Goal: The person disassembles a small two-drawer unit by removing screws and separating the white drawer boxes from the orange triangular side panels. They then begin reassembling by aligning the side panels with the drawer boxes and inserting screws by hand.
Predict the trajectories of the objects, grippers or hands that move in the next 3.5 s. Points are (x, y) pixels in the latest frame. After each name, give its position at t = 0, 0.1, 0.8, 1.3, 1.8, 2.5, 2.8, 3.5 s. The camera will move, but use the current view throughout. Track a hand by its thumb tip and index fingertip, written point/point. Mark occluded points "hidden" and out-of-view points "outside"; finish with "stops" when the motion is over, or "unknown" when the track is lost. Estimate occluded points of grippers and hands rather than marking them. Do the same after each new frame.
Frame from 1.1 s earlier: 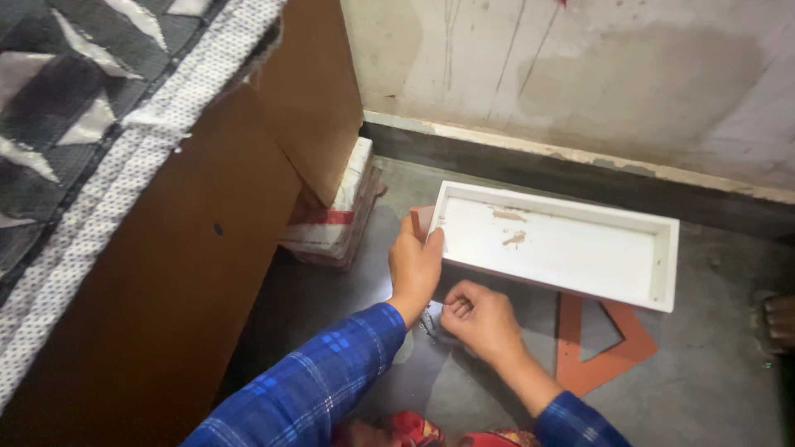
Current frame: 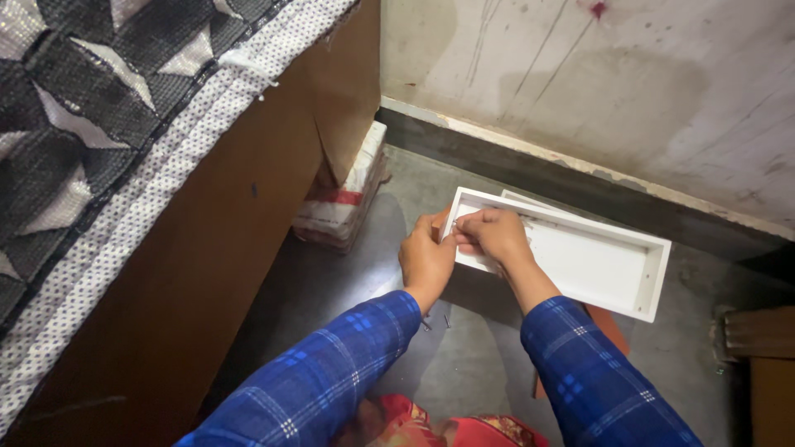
right hand: (463, 223)/(460, 226) (462, 225)/(459, 226) (464, 228)/(464, 221) (460, 224)/(459, 227) (476, 232)/(471, 224) stops

